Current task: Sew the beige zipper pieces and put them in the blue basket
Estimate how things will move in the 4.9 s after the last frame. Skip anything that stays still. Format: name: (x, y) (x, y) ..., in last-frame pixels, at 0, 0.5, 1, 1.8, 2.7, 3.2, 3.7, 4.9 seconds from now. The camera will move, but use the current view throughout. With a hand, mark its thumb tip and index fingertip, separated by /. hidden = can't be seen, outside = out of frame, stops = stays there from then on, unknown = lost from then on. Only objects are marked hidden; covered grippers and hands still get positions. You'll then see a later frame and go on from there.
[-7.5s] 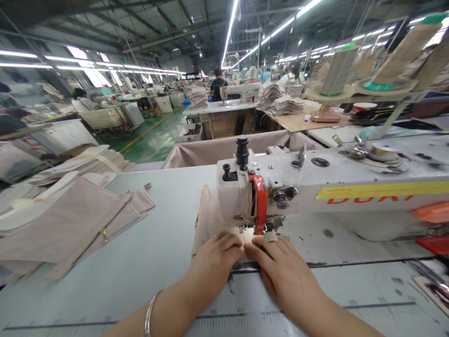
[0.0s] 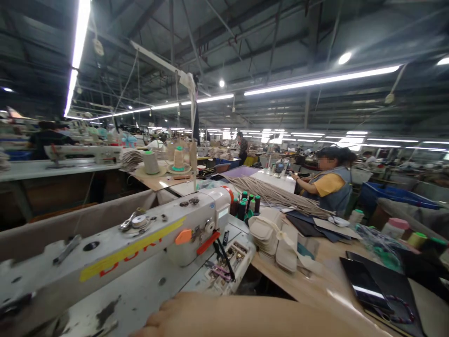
stack of beige rounded strips: (223, 314) outside outside (167, 282) (149, 295) stops
beige rounded fabric strip: hidden hidden hidden hidden hidden outside (122, 317) (122, 317)
right hand: outside outside/(195, 280) outside/(192, 300) (175, 277)/(181, 262) outside (146, 316)/(158, 331) outside outside

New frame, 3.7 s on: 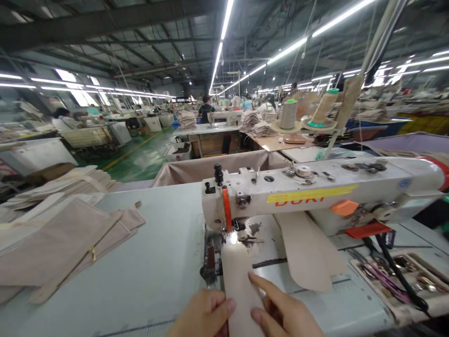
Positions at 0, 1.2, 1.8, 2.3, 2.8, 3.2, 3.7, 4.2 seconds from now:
beige rounded fabric strip: (240, 290) (227, 275) (231, 281) (234, 286) (237, 293) (243, 295) (244, 301) (243, 302)
beige zipper piece: (95, 245) (72, 251) (61, 226) (156, 300) (194, 298) (208, 286) stops
left hand: (237, 294)/(233, 318) (141, 234)/(153, 227) (40, 210)/(31, 215) (163, 267)/(173, 263) (208, 250)/(211, 251) (220, 241)/(220, 245) (219, 239)/(220, 242) (219, 243)/(224, 242)
right hand: (259, 314)/(251, 277) (239, 282)/(234, 260) unknown

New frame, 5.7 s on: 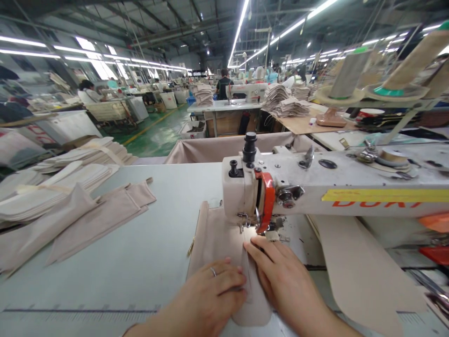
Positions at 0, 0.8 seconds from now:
beige rounded fabric strip: (257, 281) (245, 244)
beige zipper piece: (219, 251) (214, 219)
left hand: (241, 304)/(251, 300) (236, 248)/(247, 250)

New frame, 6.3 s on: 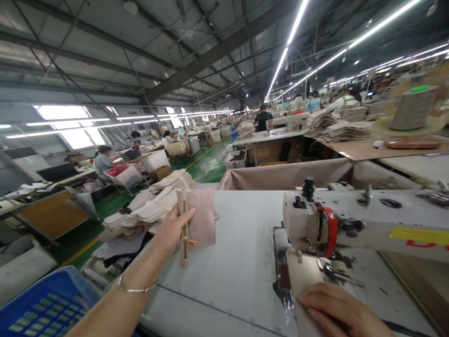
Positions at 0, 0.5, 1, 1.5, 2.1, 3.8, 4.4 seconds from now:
beige rounded fabric strip: (309, 295) (320, 321) (316, 327) outside outside (331, 332) (320, 303)
beige zipper piece: (196, 220) (249, 288) (271, 304) (286, 314) (293, 318) (282, 286) (279, 265)
left hand: (196, 208)/(196, 201) (234, 270)/(255, 272) (281, 261)/(285, 261) (296, 260)/(297, 264) (293, 256)/(298, 259) unknown
right hand: (313, 312)/(301, 303) (320, 301)/(302, 284) (318, 296)/(302, 271) (319, 296)/(305, 265) (320, 294)/(305, 268) (329, 300)/(308, 276) (326, 298)/(307, 275)

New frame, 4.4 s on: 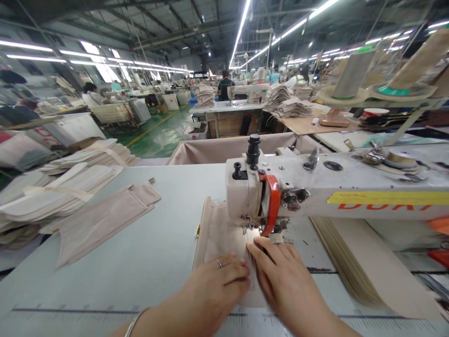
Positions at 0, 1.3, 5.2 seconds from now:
beige rounded fabric strip: (255, 271) (248, 232) hidden
beige zipper piece: (221, 243) (216, 205) hidden
beige zipper piece: (98, 223) (98, 223) (175, 280)
left hand: (242, 292)/(256, 289) (236, 232)/(244, 234) (196, 305)/(196, 310)
right hand: (261, 264)/(247, 246) (260, 259)/(248, 236) (259, 263)/(244, 252)

